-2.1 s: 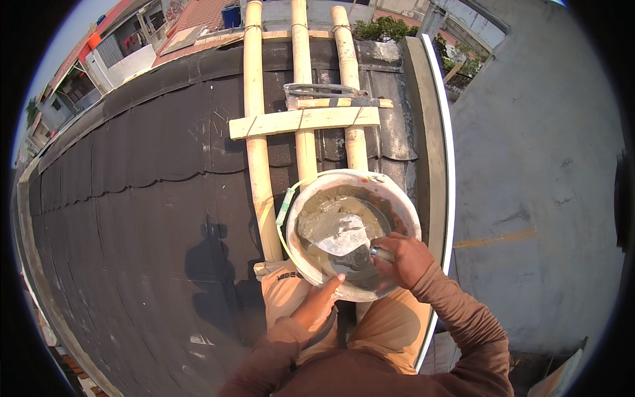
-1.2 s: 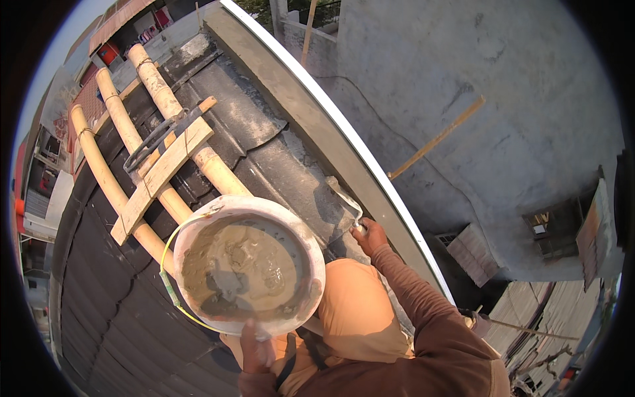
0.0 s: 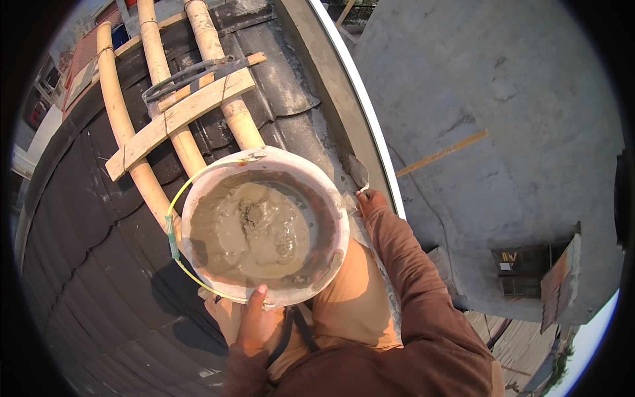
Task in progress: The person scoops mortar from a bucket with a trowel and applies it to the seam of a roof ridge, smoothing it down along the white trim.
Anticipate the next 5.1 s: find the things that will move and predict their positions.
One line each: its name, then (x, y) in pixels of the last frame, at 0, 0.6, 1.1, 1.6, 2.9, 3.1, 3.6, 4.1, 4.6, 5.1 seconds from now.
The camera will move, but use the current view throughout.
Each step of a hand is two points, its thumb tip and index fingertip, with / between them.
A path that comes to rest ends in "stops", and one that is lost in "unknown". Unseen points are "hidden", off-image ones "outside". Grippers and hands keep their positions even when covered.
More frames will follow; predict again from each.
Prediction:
metal trowel with wooden handle: (360, 176) (379, 166) (364, 158) (386, 156) (360, 194) (364, 213) (366, 224) (347, 174) (347, 160) (340, 156)
left hand: (262, 288)/(274, 287) (266, 289)/(269, 273) (258, 290)/(254, 271) (256, 291)/(245, 268) (248, 290)/(241, 267) (250, 291)/(244, 268) (249, 290)/(243, 267) (249, 290)/(243, 266) stops
right hand: (355, 193)/(356, 196) (390, 191)/(391, 189) (390, 165)/(380, 153) (410, 153)/(405, 148) (358, 214)/(363, 211) (360, 232)/(364, 230) (362, 240)/(367, 236) (343, 192)/(350, 186) (341, 180)/(349, 177) (337, 176)/(342, 174)

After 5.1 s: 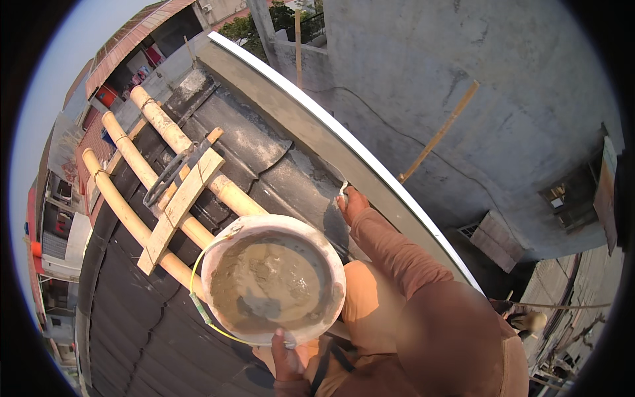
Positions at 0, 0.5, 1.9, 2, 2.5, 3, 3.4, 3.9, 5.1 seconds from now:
white plastic mortar bucket: (273, 281) (276, 280) (274, 280) (274, 280) (275, 280) (274, 280) (278, 277) (286, 272) (282, 275)
metal trowel with wooden handle: (337, 180) (347, 182) (373, 200) (367, 206) (360, 200) (343, 167) (260, 255) (267, 258) (345, 169)
left hand: (280, 331)/(275, 310) (284, 331)/(282, 309) (284, 330)/(292, 311) (284, 331)/(289, 312) (284, 331)/(287, 310) (289, 330)/(296, 312) (296, 322)/(304, 308) (304, 322)/(312, 310) (293, 326)/(307, 312)
right hand: (341, 200)/(347, 195) (353, 206)/(360, 201) (376, 225)/(382, 216) (373, 228)/(379, 219) (367, 219)/(373, 211) (360, 207)/(363, 193) (296, 249)/(289, 241) (306, 265)/(294, 247) (347, 190)/(355, 193)

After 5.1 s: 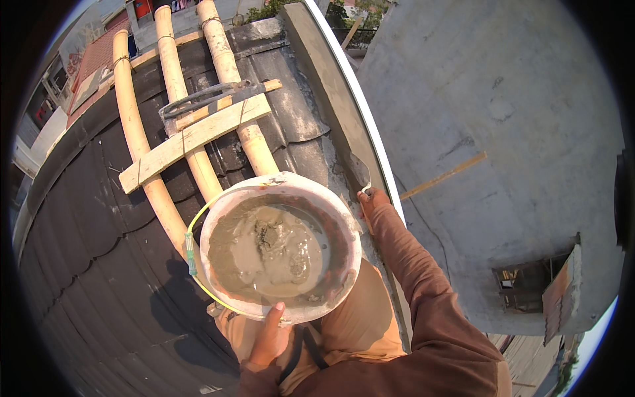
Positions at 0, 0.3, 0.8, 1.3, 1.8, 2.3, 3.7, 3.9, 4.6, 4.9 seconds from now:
white plastic mortar bucket: (281, 248) (280, 250) (280, 250) (277, 250) (273, 249) (273, 250) (267, 252) (269, 249) (271, 250) (267, 254)
metal trowel with wooden handle: (362, 175) (368, 208) (372, 228) (363, 196) (350, 174) (348, 192) (356, 195) (346, 167) (340, 161) (386, 227)
left hand: (279, 305)/(292, 294) (292, 322)/(285, 306) (280, 309)/(286, 295) (274, 305)/(268, 280) (267, 303)/(263, 281) (266, 305)/(266, 286) (262, 304)/(264, 280) (263, 301)/(266, 278) (268, 304)/(267, 279) (262, 307)/(261, 284)
right hand: (357, 194)/(361, 199) (366, 227)/(370, 227) (377, 246)/(374, 253) (364, 210)/(355, 218) (349, 189)/(340, 199) (345, 211)/(349, 209) (352, 213)/(343, 220) (340, 182)/(330, 190) (335, 175)/(325, 185) (380, 245)/(372, 251)

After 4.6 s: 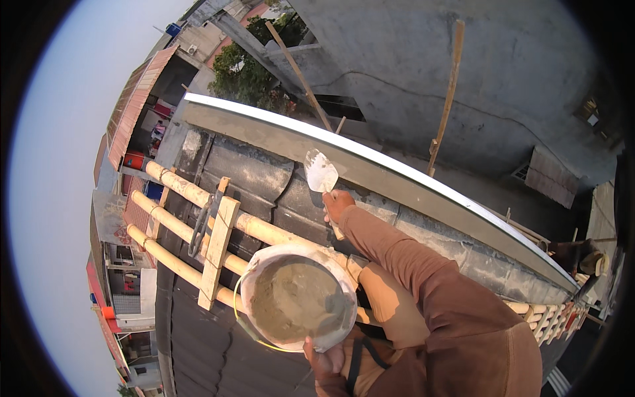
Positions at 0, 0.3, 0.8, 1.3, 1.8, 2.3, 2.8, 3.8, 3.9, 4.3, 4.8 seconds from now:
metal trowel with wooden handle: (321, 178) (404, 199) (301, 267) (304, 297) (314, 320) (311, 299) (418, 210) (408, 207) (407, 201) (395, 200) (403, 205)
left hand: (306, 340)/(314, 316) (308, 342)/(313, 320) (323, 332)/(330, 312) (326, 328)/(339, 311) (326, 328)/(333, 310) (330, 330)/(331, 310) (324, 339)/(324, 318) (322, 341)/(319, 322) stops
right hand: (326, 193)/(327, 205) (408, 222)/(407, 230) (335, 274)/(328, 260) (309, 290)/(308, 285) (314, 309)/(309, 306) (330, 295)/(316, 285) (434, 240)/(439, 229) (419, 231)/(425, 220) (414, 223)/(420, 214) (405, 223)/(410, 211) (410, 227)/(414, 216)

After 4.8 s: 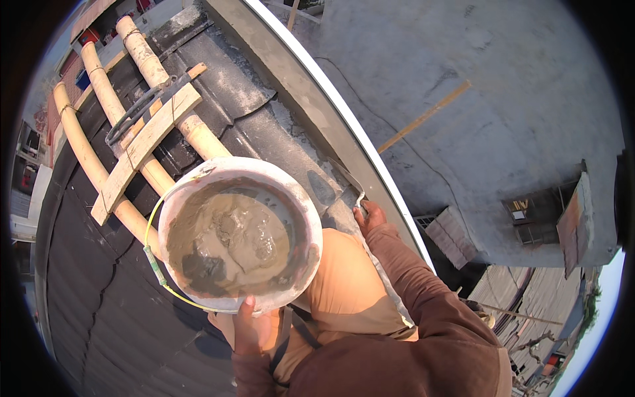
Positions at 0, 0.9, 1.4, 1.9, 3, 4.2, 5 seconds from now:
metal trowel with wooden handle: (354, 187) (355, 166) (377, 210) (358, 187) (326, 142) (304, 115) (338, 152)
left hand: (248, 300)/(240, 275) (249, 300)/(243, 278) (256, 298)/(253, 275) (255, 299)/(251, 273) (262, 299)/(259, 276) (252, 296)/(249, 269) (255, 295)/(249, 266)
right hand: (353, 209)/(360, 202) (357, 193)/(362, 189) (377, 227)/(381, 226) (359, 209)/(365, 203) (329, 162)/(335, 159) (305, 136)/(314, 136) (335, 172)/(343, 172)

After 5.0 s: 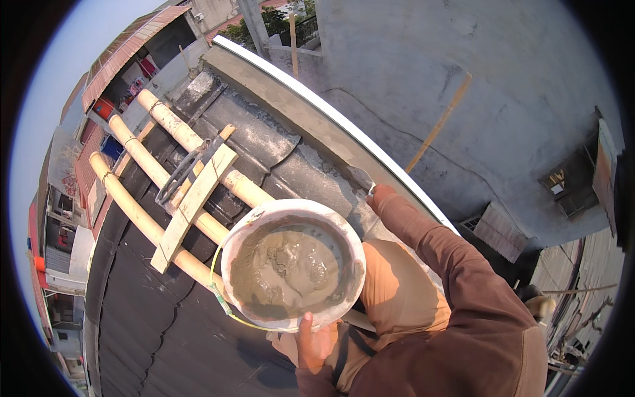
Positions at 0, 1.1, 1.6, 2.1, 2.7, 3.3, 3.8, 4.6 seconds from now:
metal trowel with wooden handle: (362, 180) (277, 238) (281, 249) (410, 212) (408, 224) (418, 229) (425, 234) (406, 213)
left hand: (308, 316)/(301, 294) (320, 305)/(322, 289) (319, 312)/(317, 296) (305, 320)/(298, 302) (304, 322)/(291, 304) (304, 323)/(295, 307) (307, 320)/(302, 300) (309, 320)/(300, 301)
right hand: (364, 198)/(371, 197) (303, 234)/(304, 222) (316, 252)/(313, 237) (424, 240)/(430, 228) (412, 244)/(417, 240) (420, 246)/(424, 244) (426, 248)/(431, 248) (415, 233)/(419, 231)

